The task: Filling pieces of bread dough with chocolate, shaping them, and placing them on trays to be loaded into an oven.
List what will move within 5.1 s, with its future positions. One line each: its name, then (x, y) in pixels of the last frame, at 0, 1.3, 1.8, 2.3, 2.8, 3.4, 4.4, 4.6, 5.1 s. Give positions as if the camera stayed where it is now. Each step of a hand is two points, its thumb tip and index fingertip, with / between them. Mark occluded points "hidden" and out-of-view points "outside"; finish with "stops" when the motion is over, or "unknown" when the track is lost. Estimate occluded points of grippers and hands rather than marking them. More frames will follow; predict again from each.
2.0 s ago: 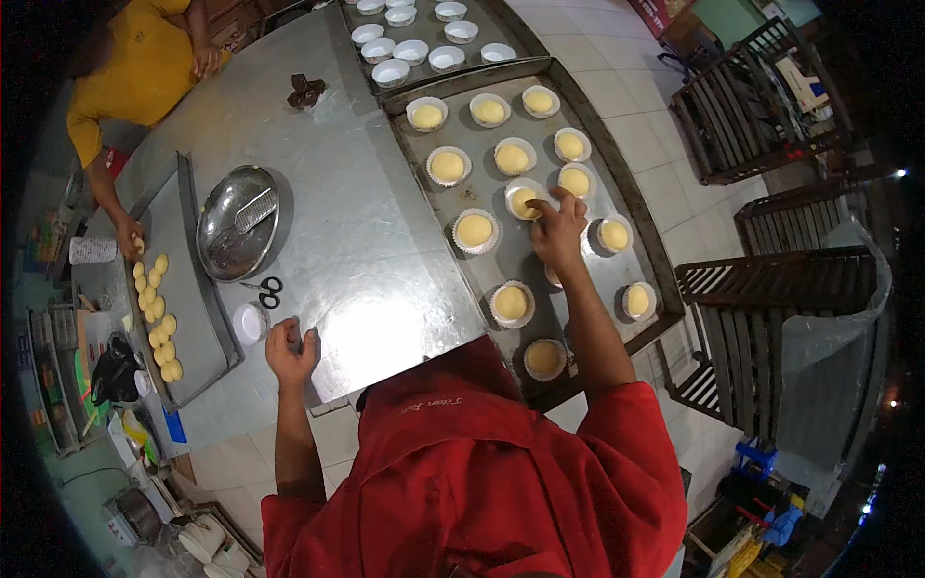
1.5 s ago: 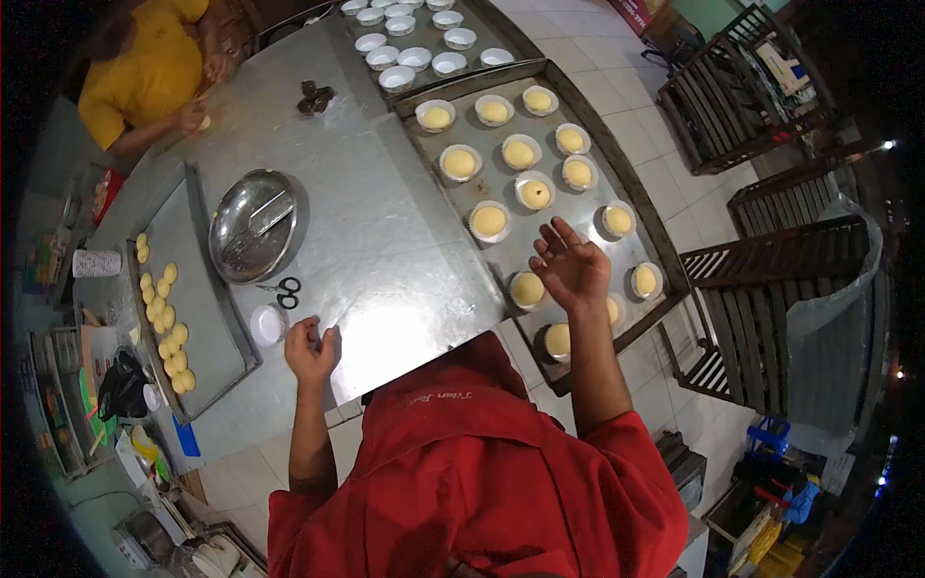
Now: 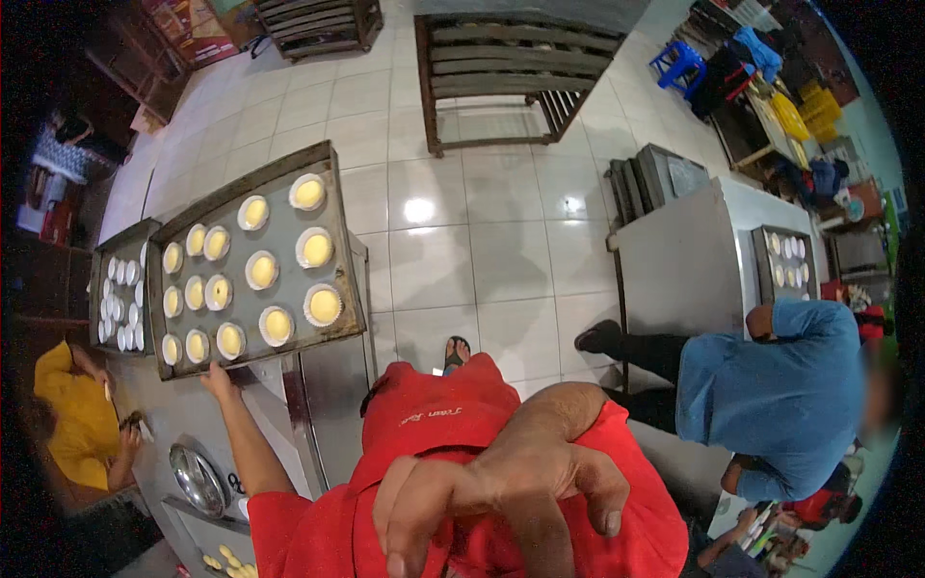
metal baking tray of dough cups: (253, 267) (402, 214) (515, 192) (508, 184) (501, 176) (503, 165) (494, 124) (495, 119) (494, 116)
left hand: (214, 356)/(205, 358) (334, 328)/(331, 326) (457, 259)/(452, 259) (461, 229)/(461, 232) (461, 218)/(457, 221) (460, 208)/(457, 210) (439, 125)/(443, 126) (442, 114)/(446, 118) (463, 190)/(468, 197)
right hand: (636, 509)/outside (555, 240)/(550, 242) (629, 225)/(625, 230) (610, 209)/(609, 212) (602, 199)/(602, 204) (595, 186)/(596, 191) (589, 223)/(588, 226) (588, 312)/(587, 316) (575, 285)/(570, 289)

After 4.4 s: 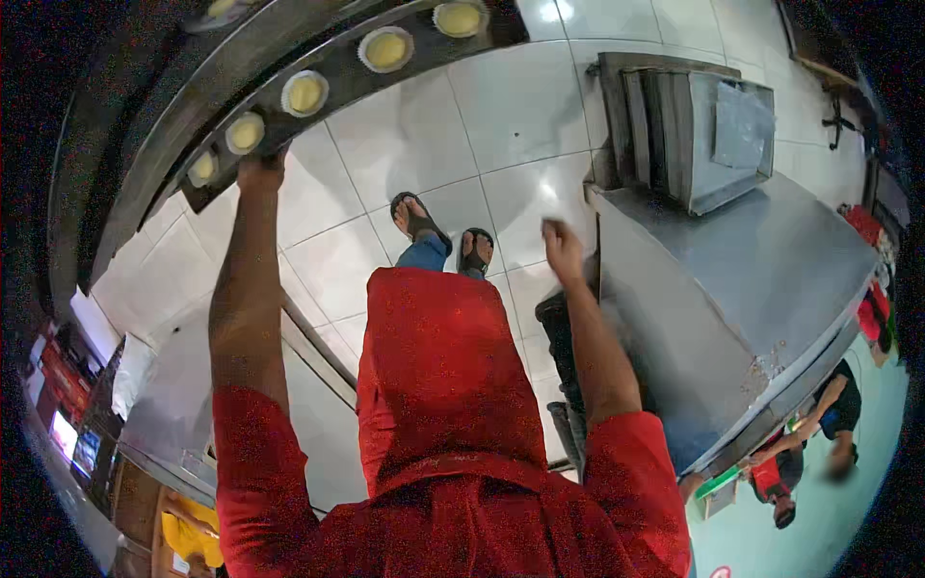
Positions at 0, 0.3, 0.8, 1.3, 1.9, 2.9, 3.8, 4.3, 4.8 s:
left hand: (245, 138)/(257, 120) (240, 112)/(256, 97) (332, 211)/(347, 203) (301, 239)/(306, 248) (652, 43)/(653, 36) outside unknown
right hand: (546, 222)/(547, 217) (545, 319)/(545, 316) (519, 321)/(515, 317) (634, 302)/(606, 284) (576, 187)/(578, 191) (733, 179)/(724, 181) outside unknown

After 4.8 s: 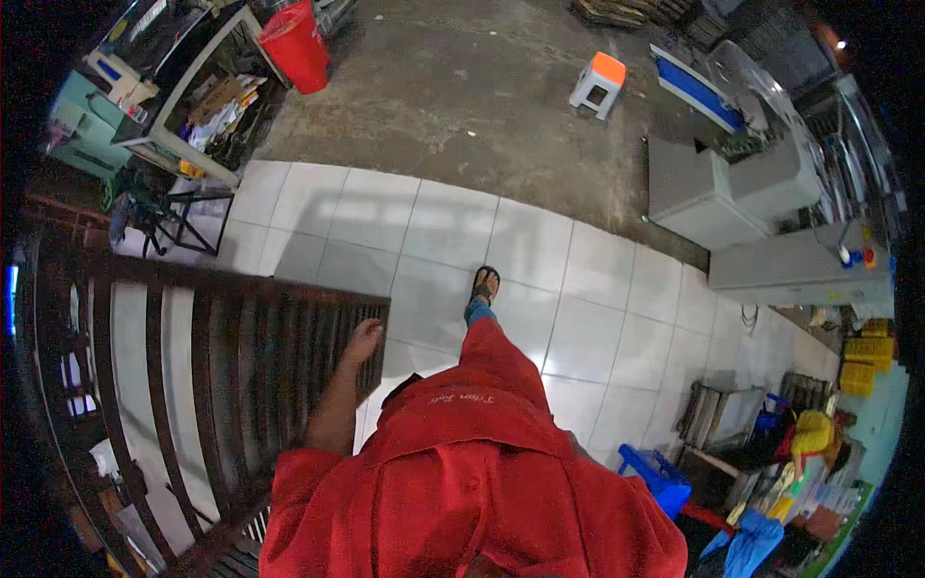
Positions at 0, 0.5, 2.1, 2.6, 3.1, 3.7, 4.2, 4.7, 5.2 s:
left hand: (380, 327)/(379, 321) (358, 298)/(354, 300) outside outside outside outside outside outside outside
right hand: (543, 429)/(546, 429) (569, 165)/(568, 171) outside/(558, 2) outside (559, 6)/(556, 8) outside outside outside outside

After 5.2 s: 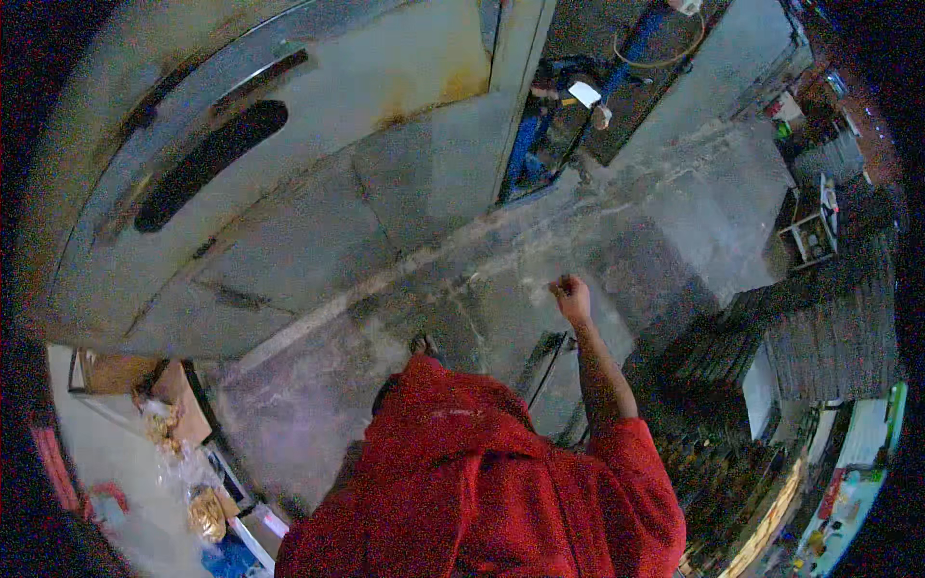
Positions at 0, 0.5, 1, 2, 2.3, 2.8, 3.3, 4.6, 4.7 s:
metal oven door with oval window: (238, 152) (238, 152) (238, 152) (239, 159) (239, 168) (276, 250) (313, 283) (297, 249) (297, 249)
dark patterned oven pad: (546, 91) (546, 91) (549, 102) (198, 94) (182, 140) (479, 173) (459, 273) (360, 285) (363, 292)
black cloth oven pad: hidden (269, 84) (269, 84) (127, 216) (136, 231) (199, 359) (313, 409) (552, 380) (560, 359)
left hand: (342, 434)/(347, 428) (316, 297)/(316, 290) (359, 258)/(356, 249) (123, 219)/(134, 201) (141, 224)/(151, 219) (250, 382)/(230, 384) (337, 420)/(332, 408) (562, 379)/(545, 390) (564, 356)/(549, 364)
right hand: (557, 285)/(560, 285) (550, 146)/(555, 134) (552, 125)/(563, 124) (219, 113)/(213, 79) (231, 104)/(225, 103) (574, 182)/(560, 170) (470, 285)/(476, 290) (340, 263)/(348, 289) (337, 279)/(348, 297)

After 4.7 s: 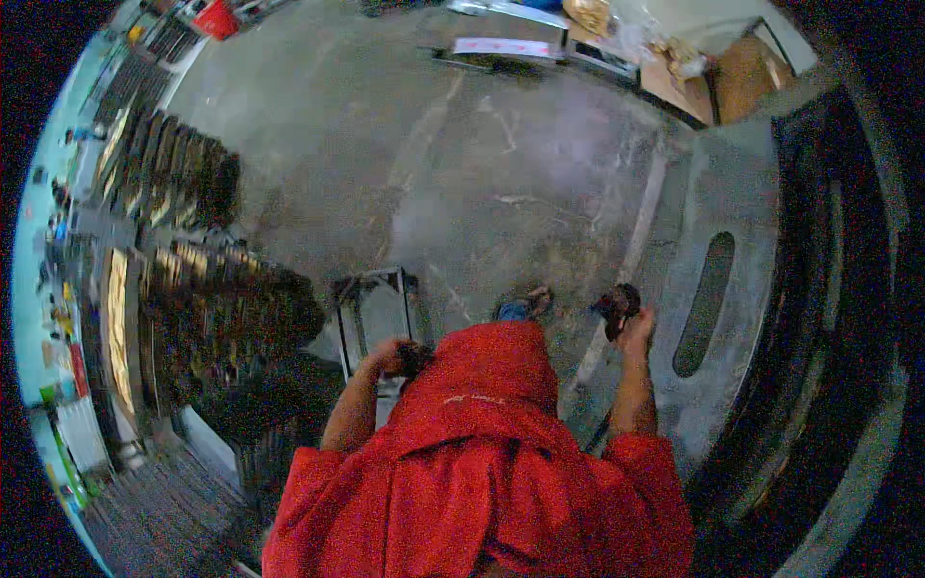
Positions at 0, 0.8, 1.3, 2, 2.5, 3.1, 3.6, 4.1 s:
dark patterned oven pad: (619, 308) (546, 316) (474, 285) (532, 323) (585, 357) (577, 345) (536, 403) (562, 344)
black cloth oven pad: (413, 358) (421, 425) (427, 425) (409, 420) (382, 339) (383, 283) (444, 232) (395, 274)
left hand: (413, 363)/(420, 348) (409, 426)/(410, 426) (419, 432)/(416, 431) (398, 413)/(399, 409) (374, 335)/(374, 328) (391, 275)/(383, 270) (439, 243)/(436, 240) (408, 278)/(399, 277)
right hand: (644, 301)/(625, 293) (527, 317)/(537, 305) (474, 288)/(478, 282) (550, 299)/(531, 305) (599, 342)/(587, 340) (580, 332)/(589, 335) (538, 392)/(546, 385) (563, 343)/(569, 335)

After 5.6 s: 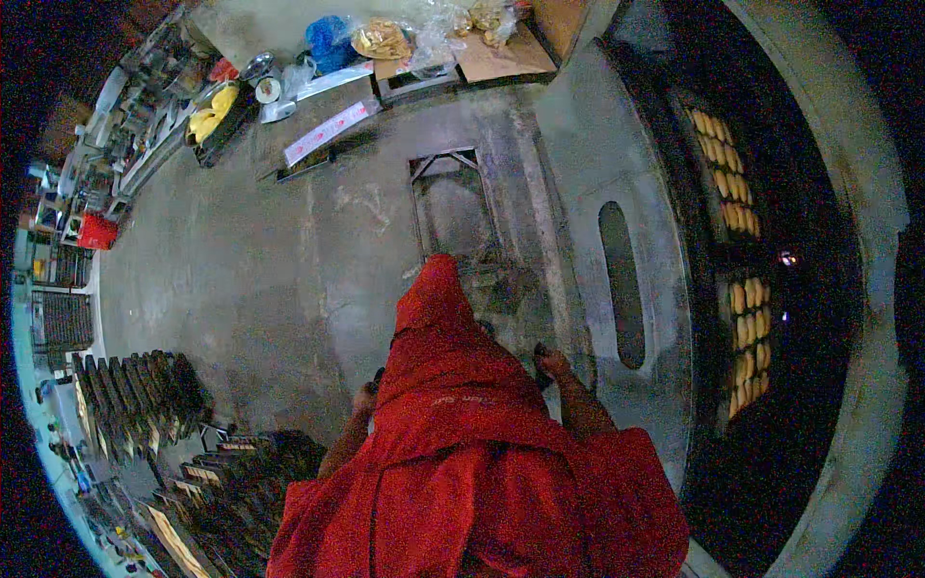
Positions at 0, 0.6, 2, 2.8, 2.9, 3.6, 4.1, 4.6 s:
dark patterned oven pad: (542, 364) (536, 367) (527, 388) (508, 324) (509, 333) (499, 338) (516, 335) (443, 416)
black cloth oven pad: (377, 383) (372, 380) (402, 287) (492, 285) (494, 292) (491, 295) (488, 276) (367, 240)
left hand: (377, 390)/(372, 380) (380, 383)/(372, 381) (395, 276)/(402, 278) (496, 247)/(499, 254) (507, 256)/(508, 260) (491, 280)/(499, 267) (479, 273)/(493, 262) (384, 249)/(393, 244)
right hand: (536, 359)/(539, 349) (531, 367)/(532, 366) (528, 378)/(526, 380) (529, 310)/(541, 309) (527, 313)/(538, 314) (521, 331)/(524, 335) (520, 346)/(517, 351) (453, 396)/(464, 397)

